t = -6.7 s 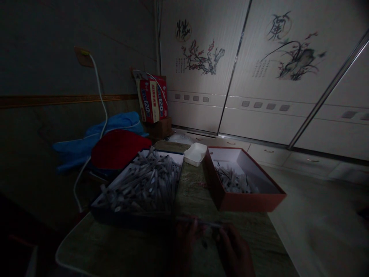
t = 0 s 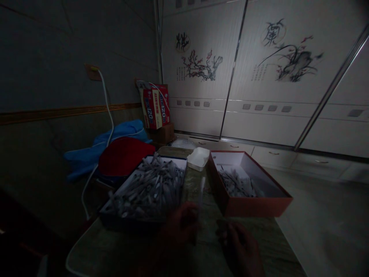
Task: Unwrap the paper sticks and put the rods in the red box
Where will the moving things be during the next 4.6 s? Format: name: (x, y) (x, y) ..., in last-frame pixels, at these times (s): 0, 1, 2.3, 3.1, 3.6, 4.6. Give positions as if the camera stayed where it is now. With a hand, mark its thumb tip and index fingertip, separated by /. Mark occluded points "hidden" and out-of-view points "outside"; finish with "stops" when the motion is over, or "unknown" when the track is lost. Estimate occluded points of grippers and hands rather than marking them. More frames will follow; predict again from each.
thin paper-wrapped stick: (200, 206) (210, 226) stops
left hand: (197, 226)/(198, 213) (206, 225)/(204, 224) stops
right hand: (228, 226)/(223, 227) (228, 235)/(225, 238) (229, 235)/(225, 236) (228, 237)/(225, 231) stops

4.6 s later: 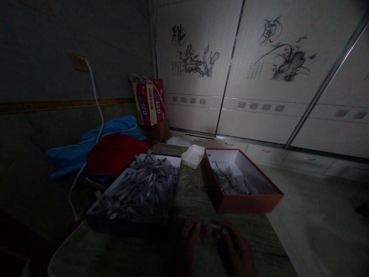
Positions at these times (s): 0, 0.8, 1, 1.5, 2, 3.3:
thin paper-wrapped stick: (204, 223) (204, 224) (204, 224) (204, 224) (199, 224) (207, 233)
left hand: (201, 226)/(197, 224) (200, 224)/(196, 223) (199, 223)/(196, 222) (200, 222)/(196, 222) (198, 221)/(197, 222) (209, 229)/(210, 240)
right hand: (222, 232)/(218, 229) (221, 235)/(219, 235) (223, 232)/(220, 227) (223, 230)/(222, 229) (265, 228)/(265, 238) (220, 217)/(216, 225)

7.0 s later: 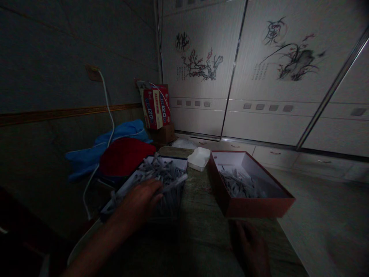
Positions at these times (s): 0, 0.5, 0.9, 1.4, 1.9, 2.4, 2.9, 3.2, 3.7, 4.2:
thin paper-wrapped stick: (171, 185) (212, 225) stops
left hand: (161, 197)/(166, 195) (217, 226)/(213, 225) (213, 222)/(211, 223) stops
right hand: (236, 224)/(233, 225) (233, 233)/(228, 243) (228, 237)/(224, 240) (228, 239)/(223, 237) (228, 237)/(224, 233) (229, 240)/(223, 238) (229, 238)/(223, 235) (228, 238)/(224, 239) (228, 243)/(223, 237) (228, 247)/(226, 238)

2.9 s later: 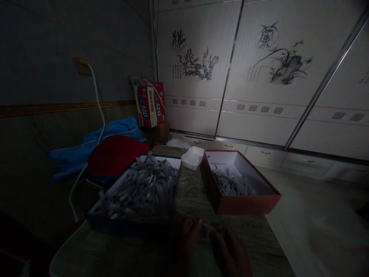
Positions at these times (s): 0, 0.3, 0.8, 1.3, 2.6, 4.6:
right hand: (219, 236)/(214, 232) (218, 235)/(214, 236) (218, 240)/(214, 234) (218, 244)/(216, 236) (219, 243)/(216, 238) (244, 167)/(244, 169)

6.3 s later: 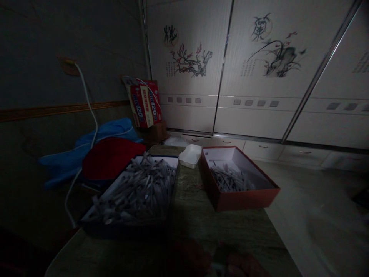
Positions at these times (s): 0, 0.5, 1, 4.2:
thin paper-wrapped stick: hidden hidden (231, 230) (215, 241)

